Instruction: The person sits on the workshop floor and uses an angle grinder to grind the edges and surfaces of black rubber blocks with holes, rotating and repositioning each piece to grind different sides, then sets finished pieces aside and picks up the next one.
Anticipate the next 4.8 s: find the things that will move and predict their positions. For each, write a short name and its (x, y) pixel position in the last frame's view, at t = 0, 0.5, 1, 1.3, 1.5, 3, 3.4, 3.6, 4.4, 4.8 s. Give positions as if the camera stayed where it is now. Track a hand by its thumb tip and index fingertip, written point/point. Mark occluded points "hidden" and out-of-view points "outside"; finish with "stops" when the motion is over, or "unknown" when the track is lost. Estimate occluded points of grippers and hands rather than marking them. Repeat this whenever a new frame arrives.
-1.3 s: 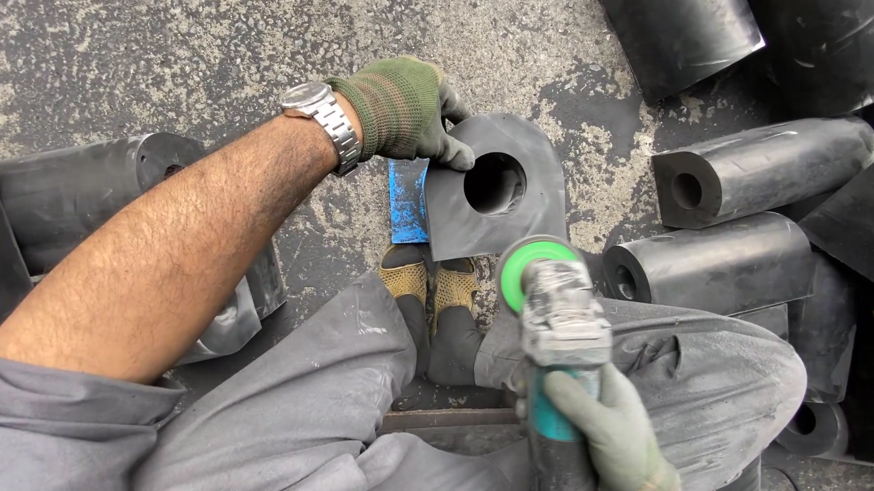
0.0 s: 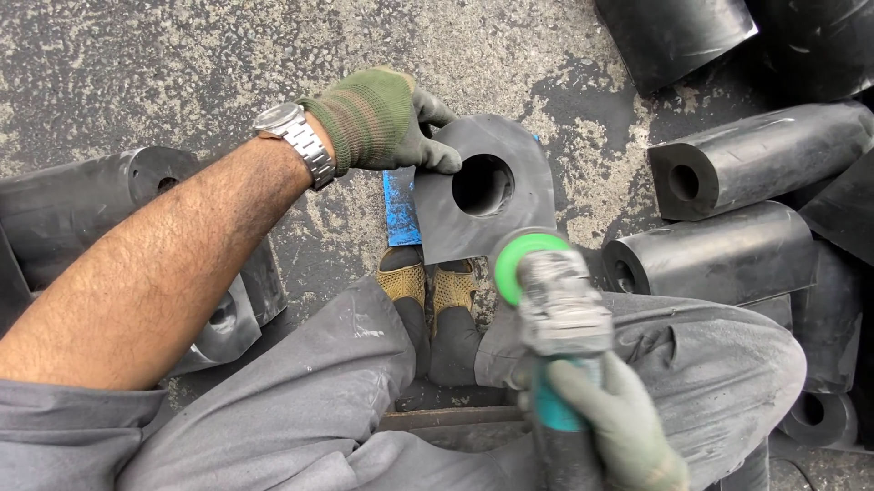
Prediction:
angle grinder with green disc: (563, 336) (554, 339) (537, 329) (532, 324) (507, 325) (501, 305) (524, 312) (485, 297) (520, 300) (550, 323)
left hand: (457, 170)/(447, 117) (461, 168)/(449, 117) (460, 169)/(448, 119) (456, 173)/(445, 125) (460, 170)/(449, 123) (460, 138)/(442, 140) (456, 135)/(440, 139) (455, 136)/(440, 139) (452, 143)/(433, 148) (447, 139)/(434, 142)
right hand: (550, 374)/(533, 348) (539, 379)/(527, 349) (526, 363)/(513, 342) (536, 342)/(520, 325) (505, 362)/(496, 340) (504, 329)/(497, 313) (517, 332)/(506, 324) (480, 318)/(473, 315) (519, 320)/(503, 316) (545, 341)/(529, 329)

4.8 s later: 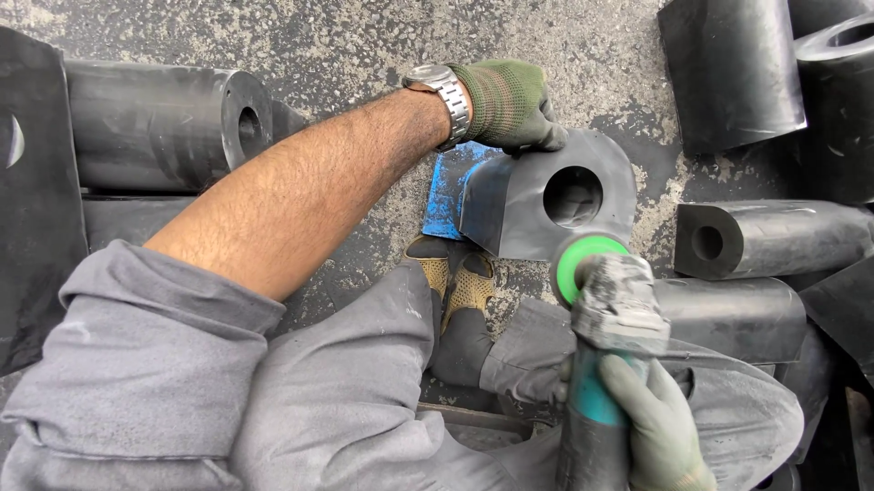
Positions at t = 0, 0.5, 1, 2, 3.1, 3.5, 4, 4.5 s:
angle grinder with green disc: (612, 341) (612, 337) (617, 333) (630, 346) (640, 343) (612, 326) (676, 380) (605, 383)
black rubber block with hole: (559, 196) (560, 197) (561, 198) (559, 198) (559, 199) (567, 196) (552, 172) (559, 177)
left hand: (560, 144)/(539, 144) (562, 145)/(542, 145) (564, 145)/(534, 147) (561, 145)/(535, 146) (561, 145)/(535, 147) (562, 142)/(534, 146) (547, 162)/(520, 112) (571, 145)/(577, 97)
right hand: (608, 356)/(584, 342) (605, 351)/(582, 338) (612, 342)/(586, 327) (617, 364)/(596, 347) (626, 359)/(600, 339) (596, 354)/(576, 338) (705, 414)/(649, 377) (601, 405)/(584, 377)

